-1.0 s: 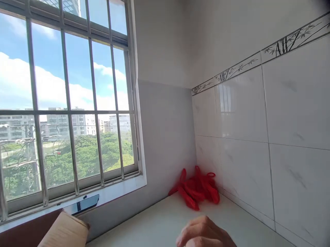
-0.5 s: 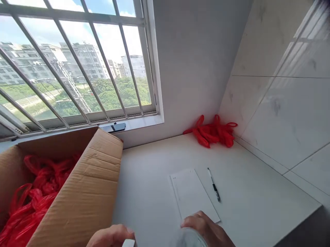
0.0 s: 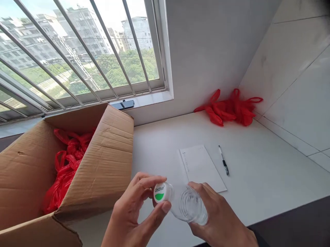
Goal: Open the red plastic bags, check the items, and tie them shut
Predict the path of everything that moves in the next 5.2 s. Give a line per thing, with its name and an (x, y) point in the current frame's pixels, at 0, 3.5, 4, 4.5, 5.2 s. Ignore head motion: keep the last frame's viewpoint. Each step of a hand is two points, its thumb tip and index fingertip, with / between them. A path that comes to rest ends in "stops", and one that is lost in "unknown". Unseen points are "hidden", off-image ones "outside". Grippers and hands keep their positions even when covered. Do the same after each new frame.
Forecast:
clear plastic water bottle: (183, 202) (155, 82) stops
red plastic bag with packets: (213, 114) (183, 134) (175, 212) (164, 200) (164, 197)
right hand: (198, 221)/(186, 188) (198, 130)/(196, 131) (186, 197)/(180, 201) (180, 186)/(176, 189) (185, 190)/(180, 190)

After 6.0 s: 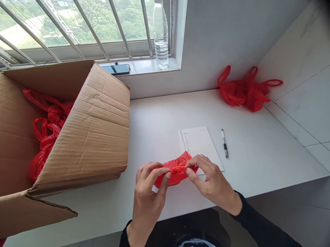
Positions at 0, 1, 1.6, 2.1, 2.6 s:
red plastic bag with packets: (175, 172) (180, 174) (165, 186) (174, 184) (167, 188)
left hand: (166, 177)/(168, 172) (150, 184)/(154, 185) (153, 195)/(138, 213) (155, 190)/(155, 188) (147, 187)/(151, 181)
right hand: (191, 169)/(189, 171) (206, 160)/(205, 164) (182, 198)/(176, 205) (177, 197)/(161, 193) (169, 178)/(167, 188)

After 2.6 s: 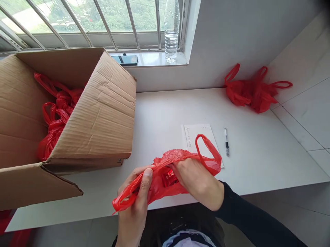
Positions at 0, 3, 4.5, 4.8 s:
red plastic bag with packets: (168, 176) (184, 171) hidden (190, 186)
left hand: (149, 172)/(153, 168) (140, 184)/(152, 182) unknown
right hand: (170, 167)/(168, 176) (248, 166)/(246, 159) unknown

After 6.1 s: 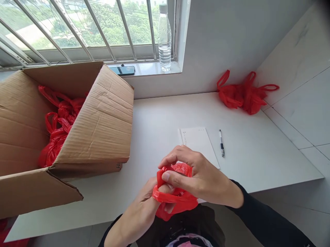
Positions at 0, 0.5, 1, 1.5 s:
red plastic bag with packets: (176, 193) (165, 190) (171, 191) (177, 187)
left hand: (170, 182)/(170, 202) (155, 169)/(163, 165) (167, 179)/(168, 174) (159, 181)/(166, 162)
right hand: (166, 175)/(162, 165) (177, 193)/(175, 189) (172, 158)/(164, 161) (177, 163)/(174, 170)

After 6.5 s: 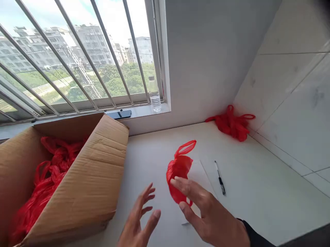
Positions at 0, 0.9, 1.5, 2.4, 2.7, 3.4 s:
red plastic bag with packets: (179, 177) outside (182, 242) outside outside outside
right hand: (188, 193)/(180, 173) (172, 225)/(170, 226) (192, 233)/(194, 224) (210, 223)/(209, 219) outside outside

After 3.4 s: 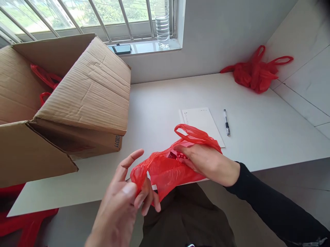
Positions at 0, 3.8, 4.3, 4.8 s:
red plastic bag with packets: (173, 168) (179, 173) (182, 188) (176, 193)
right hand: (182, 157)/(178, 160) (222, 161)/(209, 141) unknown

